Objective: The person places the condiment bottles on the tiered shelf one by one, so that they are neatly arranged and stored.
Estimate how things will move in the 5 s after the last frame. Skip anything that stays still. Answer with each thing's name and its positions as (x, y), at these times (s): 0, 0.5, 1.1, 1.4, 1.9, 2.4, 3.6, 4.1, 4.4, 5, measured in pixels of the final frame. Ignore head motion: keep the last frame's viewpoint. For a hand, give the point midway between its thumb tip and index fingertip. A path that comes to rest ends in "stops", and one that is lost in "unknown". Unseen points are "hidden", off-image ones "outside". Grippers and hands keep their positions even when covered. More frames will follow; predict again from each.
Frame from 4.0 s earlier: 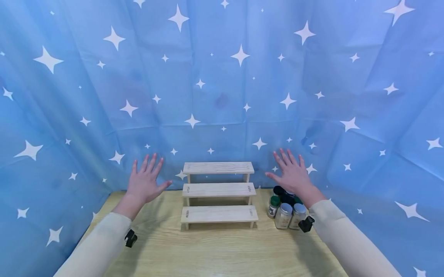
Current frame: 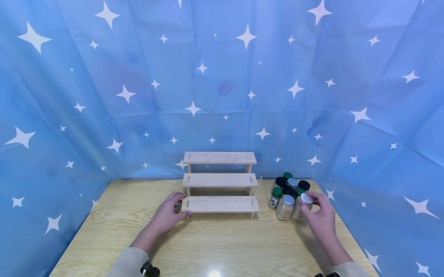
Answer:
glass spice jar with silver lid: (302, 206) (304, 191) (282, 174) (268, 168) (245, 158) (227, 152) (198, 150) stops
right hand: (310, 198) (311, 183) (289, 165) (274, 158) (250, 149) (230, 142) (201, 138) (201, 138) (202, 139) (240, 166)

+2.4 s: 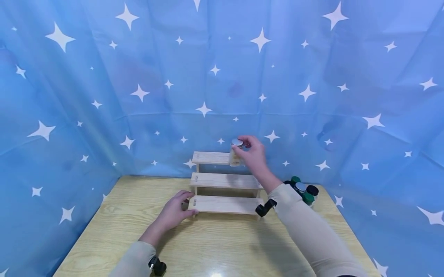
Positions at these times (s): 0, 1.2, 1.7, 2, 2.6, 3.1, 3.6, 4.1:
glass spice jar with silver lid: (236, 153) (208, 150) stops
right hand: (239, 143) (211, 138) (210, 139) (211, 139) (249, 168) (290, 192) (297, 202) (297, 205)

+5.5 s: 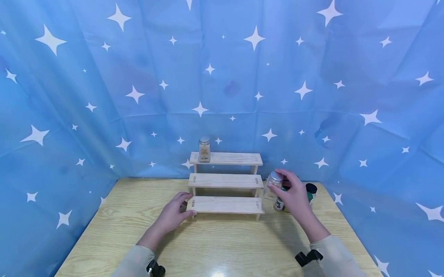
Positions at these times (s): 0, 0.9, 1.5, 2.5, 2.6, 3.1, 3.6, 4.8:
glass spice jar with silver lid: (273, 185) (241, 152) (227, 149) stops
right hand: (277, 178) (244, 144) (230, 139) (230, 141) (232, 141) (250, 158) (272, 177) (287, 194)

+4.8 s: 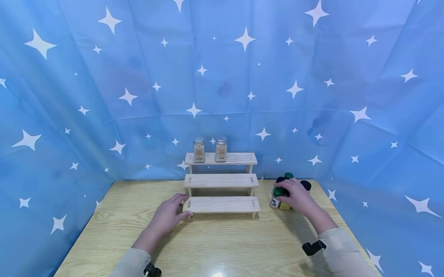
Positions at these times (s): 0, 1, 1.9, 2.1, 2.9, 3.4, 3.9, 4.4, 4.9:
green-capped shaker with white label: (276, 198) (275, 187) (257, 161) (253, 156) (241, 149) stops
right hand: (281, 192) (279, 179) (261, 153) (257, 149) (246, 141) (246, 142) (247, 142) (263, 155) (286, 175)

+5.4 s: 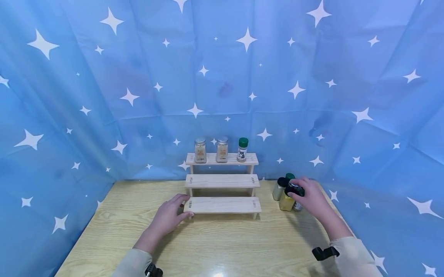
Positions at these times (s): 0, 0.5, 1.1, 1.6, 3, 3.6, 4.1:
yellow spice jar with black lid: (287, 200) (287, 200) (286, 201) (286, 192) (224, 169) (207, 170) (201, 171)
right hand: (295, 188) (294, 192) (293, 193) (293, 182) (227, 159) (209, 160) (203, 162)

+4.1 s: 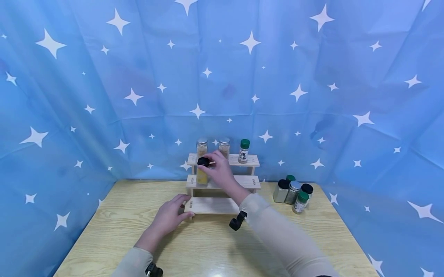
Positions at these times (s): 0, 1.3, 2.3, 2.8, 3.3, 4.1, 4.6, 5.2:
green-capped shaker with white label: (300, 202) (300, 202) (300, 202) (300, 202) (300, 202) (297, 196) (286, 185) (260, 173)
right hand: (205, 162) (208, 164) (275, 179) (303, 188) (308, 196) (305, 189) (294, 179) (266, 165)

